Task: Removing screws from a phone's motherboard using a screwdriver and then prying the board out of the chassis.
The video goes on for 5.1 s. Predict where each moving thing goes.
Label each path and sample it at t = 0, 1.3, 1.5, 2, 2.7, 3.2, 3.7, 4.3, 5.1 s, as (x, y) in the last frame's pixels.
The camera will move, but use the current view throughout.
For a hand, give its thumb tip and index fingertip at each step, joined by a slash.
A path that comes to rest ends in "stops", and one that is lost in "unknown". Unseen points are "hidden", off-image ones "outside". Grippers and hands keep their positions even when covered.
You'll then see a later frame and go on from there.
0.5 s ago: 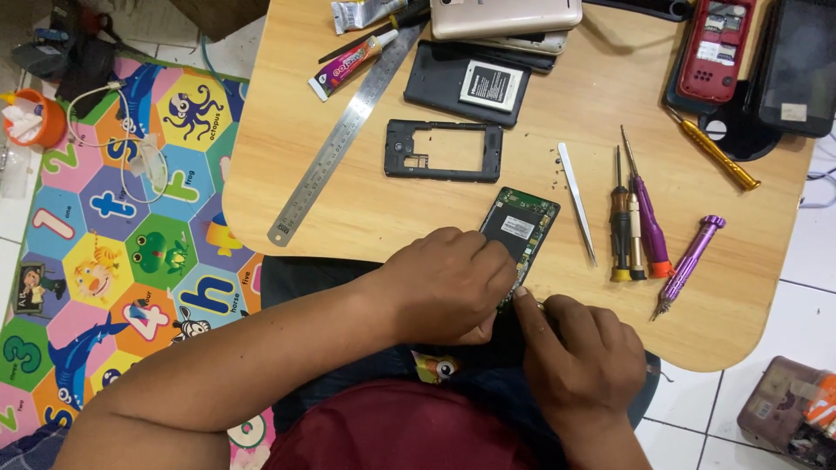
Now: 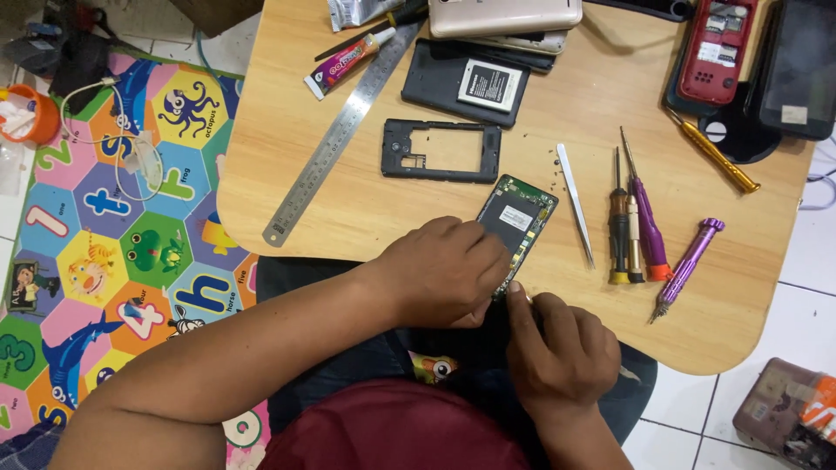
left hand: (487, 288)/(495, 261) (499, 296)/(493, 252) (500, 295)/(492, 254) (495, 295)/(492, 253) (491, 288)/(497, 243) (491, 290)/(497, 244) (490, 289)/(497, 246) (494, 301)/(494, 253) (493, 306)/(492, 251)
right hand: (526, 293)/(512, 291) (531, 279)/(513, 273) (532, 278)/(512, 277) (537, 292)/(515, 288) (568, 258)/(538, 257) (565, 259)/(533, 255) (561, 255)/(531, 252) (556, 257)/(537, 250) (561, 238)/(546, 236)

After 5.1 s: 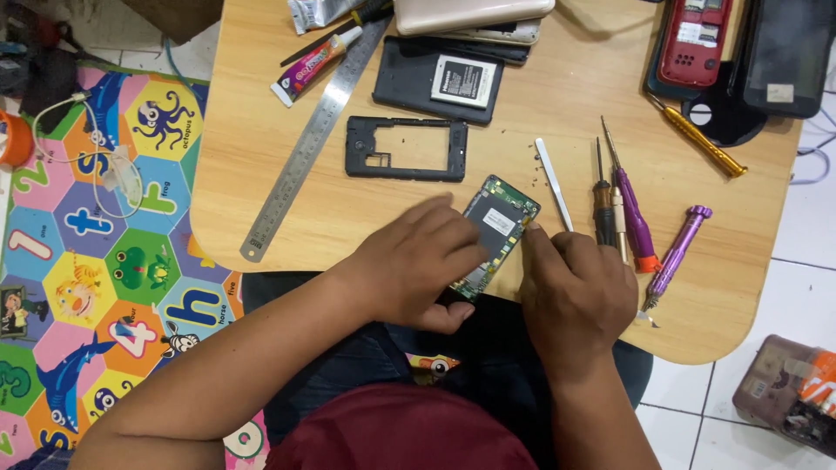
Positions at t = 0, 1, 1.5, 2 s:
opened phone with green motherboard: (489, 236) (478, 225) (467, 230) (457, 235)
left hand: (482, 308)/(477, 253) (504, 247)/(483, 240) (488, 258)/(473, 245) (470, 264)/(464, 244)
right hand: (547, 235)/(531, 234) (549, 241)/(535, 239) (555, 252)/(535, 249) (544, 255)/(528, 262)

